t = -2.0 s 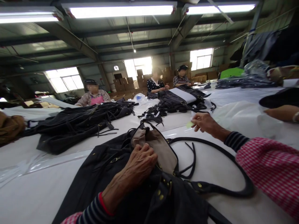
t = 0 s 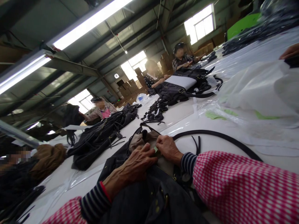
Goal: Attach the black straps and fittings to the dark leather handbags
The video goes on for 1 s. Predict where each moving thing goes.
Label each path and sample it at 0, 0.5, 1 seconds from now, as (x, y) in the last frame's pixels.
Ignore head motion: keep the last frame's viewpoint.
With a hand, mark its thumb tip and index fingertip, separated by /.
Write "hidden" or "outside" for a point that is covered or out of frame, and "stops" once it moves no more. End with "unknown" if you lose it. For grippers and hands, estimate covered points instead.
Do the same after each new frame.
left hand: (146, 171)/(153, 166) (147, 161)/(150, 163) (158, 163)/(156, 164)

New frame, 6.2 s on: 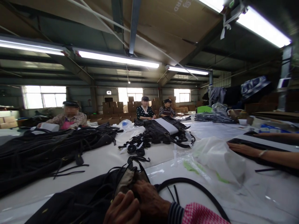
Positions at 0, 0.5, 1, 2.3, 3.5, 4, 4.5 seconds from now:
black handbag with beige lining: (96, 202) (92, 207) (92, 206) outside hidden hidden outside
right hand: (129, 207)/(130, 199) (129, 207)/(132, 200) (129, 207)/(132, 200) outside unknown

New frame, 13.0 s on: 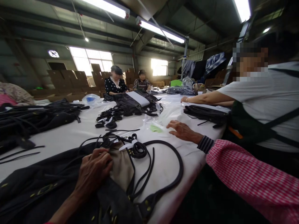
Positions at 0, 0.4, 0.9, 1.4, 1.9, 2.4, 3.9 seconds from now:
black handbag with beige lining: (77, 190) (65, 212) (76, 200) (68, 197) (72, 199) (72, 205) (71, 208)
right hand: (171, 132)/(167, 130) (180, 144)/(180, 148) (162, 131)/(162, 135) (159, 126)/(157, 125) (148, 127)/(149, 125) (161, 143)/(164, 144) (161, 154)/(160, 155)

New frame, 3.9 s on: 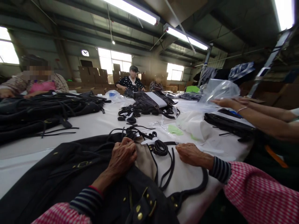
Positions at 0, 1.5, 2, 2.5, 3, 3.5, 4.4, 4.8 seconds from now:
black handbag with beige lining: (103, 184) hidden hidden (95, 166) (100, 190) (99, 189) (100, 194) (99, 195)
coiled black strap with clasps: (159, 147) (149, 147) (152, 149) (170, 164) (175, 170) (177, 173) (182, 175) (182, 173)
right hand: (181, 155)/(179, 156) (155, 155)/(157, 156) (158, 153)/(159, 156) (175, 171)/(180, 175) (172, 149)/(172, 152) (155, 156)/(153, 159) (160, 164)/(159, 166) (161, 146)/(162, 150)

